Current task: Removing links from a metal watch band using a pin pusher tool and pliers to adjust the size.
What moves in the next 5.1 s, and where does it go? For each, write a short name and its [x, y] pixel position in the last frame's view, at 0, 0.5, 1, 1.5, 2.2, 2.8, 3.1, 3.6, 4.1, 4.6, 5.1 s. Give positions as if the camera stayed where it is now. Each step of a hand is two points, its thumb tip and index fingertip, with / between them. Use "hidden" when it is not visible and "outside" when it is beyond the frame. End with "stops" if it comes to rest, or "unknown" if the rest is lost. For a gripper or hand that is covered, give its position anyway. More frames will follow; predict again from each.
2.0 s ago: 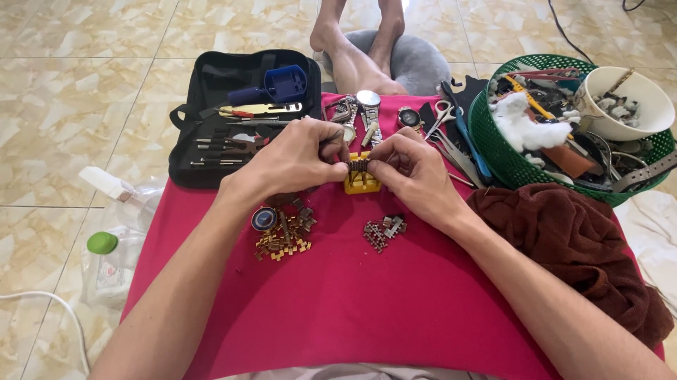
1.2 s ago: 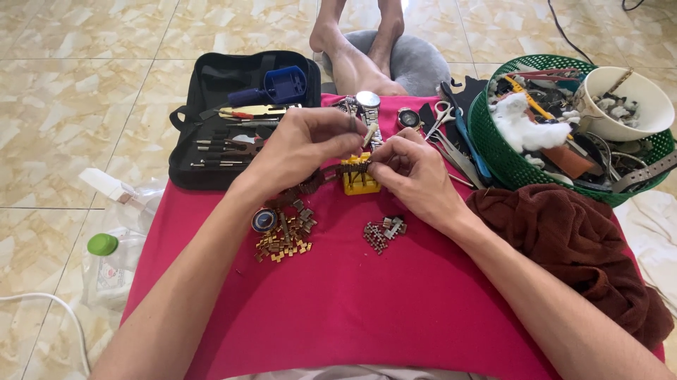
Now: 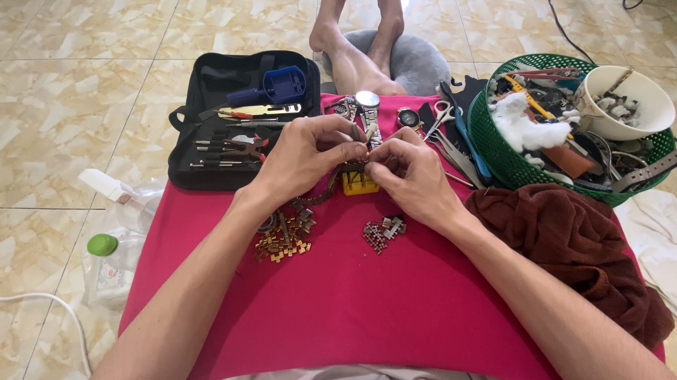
metal link watch band: [336, 175] [334, 179] [333, 186] [348, 172] [348, 174] [345, 176] [324, 194] [340, 164] [312, 180] stops
small watchmaker's hammer: [370, 133] [373, 137] [376, 141] [378, 128] [384, 114] [371, 134] [371, 143] [360, 151] stops
metal pin punch: [355, 135] [360, 138] [366, 146] [365, 145] [363, 147] [363, 151] [362, 153] [339, 127] [333, 123] stops
left hand: [365, 150]/[363, 138] [367, 152]/[365, 146] [365, 161]/[373, 149] [364, 159]/[373, 144] [361, 160]/[369, 144] [362, 165]/[369, 149] [363, 168]/[367, 153] [352, 149]/[356, 136] [349, 141]/[350, 127] stops
right hand: [373, 167]/[368, 161] [374, 166]/[368, 160] [401, 156]/[402, 150] [408, 149]/[403, 139] [416, 137]/[404, 132] [407, 149]/[399, 144] [404, 160]/[401, 152] [367, 168]/[364, 158] [372, 177]/[370, 176] [387, 201]/[384, 197] [365, 164]/[364, 166]

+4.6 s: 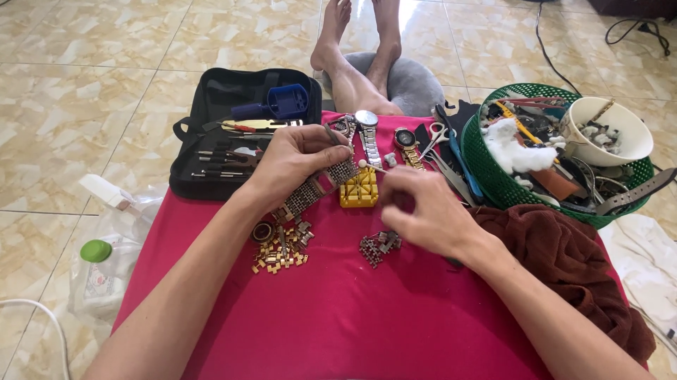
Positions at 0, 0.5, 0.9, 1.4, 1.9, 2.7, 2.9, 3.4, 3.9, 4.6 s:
metal link watch band: [311, 191] [310, 193] [309, 193] [308, 196] [312, 197] [312, 200] [311, 199] [340, 168] [346, 180] [355, 192]
left hand: [347, 155]/[348, 141] [348, 152]/[347, 139] [346, 149]/[345, 140] [348, 147]/[345, 139] [344, 173]/[348, 162] [343, 181]/[344, 182] [345, 180]/[347, 181] [345, 176]/[352, 169] [350, 184]/[354, 183] [351, 183]/[357, 178]
right hand: [385, 213]/[383, 209] [365, 177]/[364, 179] [375, 196]/[372, 198] [360, 177]/[358, 173] [361, 178]/[358, 175] [361, 176]/[362, 175] [364, 174]/[364, 173] [362, 207]/[365, 161] [356, 200]/[358, 172] [367, 182]/[363, 175]

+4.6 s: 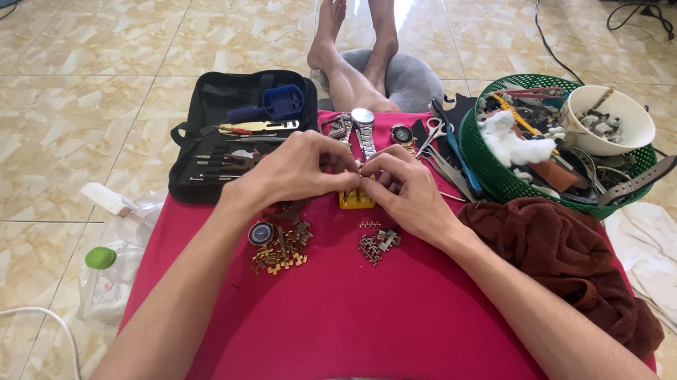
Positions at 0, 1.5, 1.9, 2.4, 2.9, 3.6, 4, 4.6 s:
metal link watch band: [353, 191] [327, 184] [328, 184] [346, 180] [337, 181] [340, 181] [342, 181] [353, 181]
metal pin punch: hidden [351, 142] [344, 146] [333, 137] [341, 137] [349, 142] [352, 143] [362, 152]
left hand: [349, 182]/[355, 177] [348, 158]/[366, 133] [348, 162]/[367, 138] [353, 134]/[353, 151] [359, 144]/[354, 131] [360, 153]/[359, 136] [362, 154]/[362, 135] [368, 161]/[373, 137]

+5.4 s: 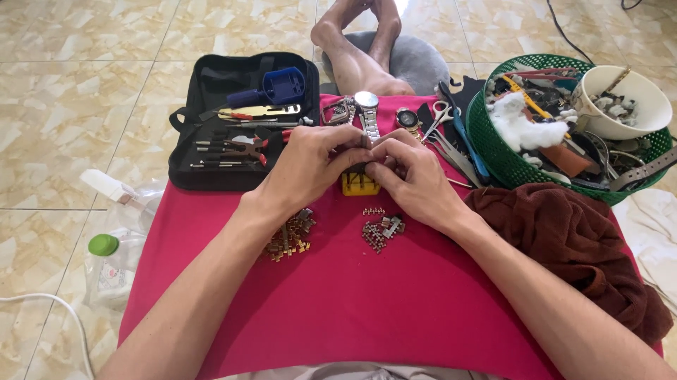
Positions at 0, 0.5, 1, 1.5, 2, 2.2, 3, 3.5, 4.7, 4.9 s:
metal link watch band: [354, 170] [356, 168] [356, 170] [354, 174] [354, 173] [352, 176] [351, 169] [336, 168] [315, 187] [315, 188]
small watchmaker's hammer: hidden [372, 149] [369, 128] [381, 119] [389, 125] [393, 122] [370, 153] [362, 148] stops
metal pin punch: [366, 142] [366, 141] [368, 145] [369, 149] [368, 150] [368, 155] [354, 143] [342, 129] [320, 132] [322, 132]
left hand: [367, 152]/[370, 144] [369, 155]/[373, 145] [367, 157]/[370, 150] [366, 158]/[373, 150] [361, 160]/[371, 149] [360, 160]/[372, 148] [359, 154]/[361, 151] [351, 140]/[358, 137] [340, 122]/[344, 126] [348, 130]/[348, 133]
right hand: [370, 169]/[367, 163] [400, 148]/[392, 143] [396, 150]/[391, 142] [425, 149]/[412, 136] [429, 150]/[415, 139] [430, 148]/[417, 137] [386, 166]/[380, 154] [365, 178]/[365, 164] [362, 166]/[361, 165] [364, 168]/[365, 165]

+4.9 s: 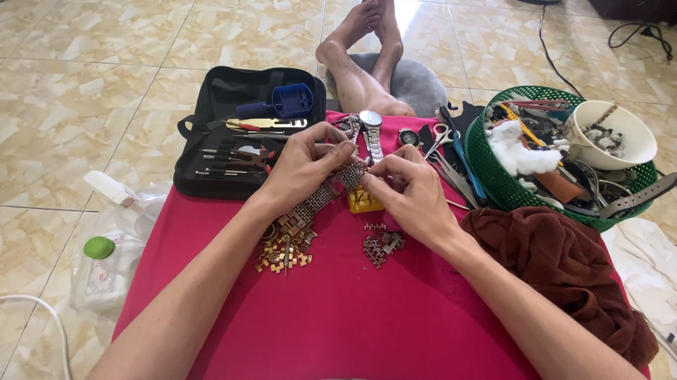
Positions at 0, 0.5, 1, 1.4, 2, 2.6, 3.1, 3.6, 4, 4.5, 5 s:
metal link watch band: [318, 197] [316, 199] [313, 201] [315, 197] [350, 181] [362, 184] [356, 178] [359, 189] [360, 192] [359, 193] [355, 184]
metal pin punch: [328, 145] [328, 145] [329, 146] [330, 146] [341, 161] [344, 160] [343, 160] [347, 169] [349, 166] [352, 165] [357, 157]
left hand: [353, 144]/[352, 146] [356, 146]/[353, 146] [354, 145]/[352, 144] [349, 164]/[347, 153] [356, 173]/[360, 167] [357, 179]/[363, 172] [357, 177]/[361, 170] [358, 184]/[363, 178] [361, 185]/[365, 178] [363, 188]/[362, 180] [365, 169]/[363, 176]
right hand: [367, 181]/[368, 178] [372, 187]/[375, 186] [357, 180]/[358, 174] [357, 168]/[358, 162] [358, 198]/[358, 157] [367, 185]/[369, 172] [364, 199]/[371, 172] [368, 189]/[370, 182] stops

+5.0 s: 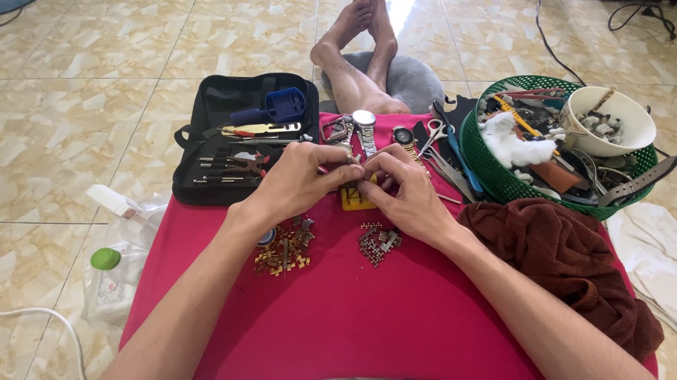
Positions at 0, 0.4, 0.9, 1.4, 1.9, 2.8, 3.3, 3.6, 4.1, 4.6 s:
left hand: [357, 169]/[356, 177] [358, 172]/[357, 167] [357, 170]/[359, 157] [358, 165]/[358, 154] [359, 159]/[358, 152] [363, 160]/[365, 152] [359, 158]/[361, 149] [356, 156]/[360, 147] [358, 156]/[360, 148] [359, 160]/[358, 155]
right hand: [363, 187]/[367, 179] [363, 188]/[365, 181] [362, 187]/[364, 179] [365, 183]/[365, 174] [364, 183]/[366, 175] [375, 183]/[367, 167] [366, 205]/[366, 163] [370, 203]/[371, 166] [371, 203]/[373, 169] [372, 203]/[375, 171]

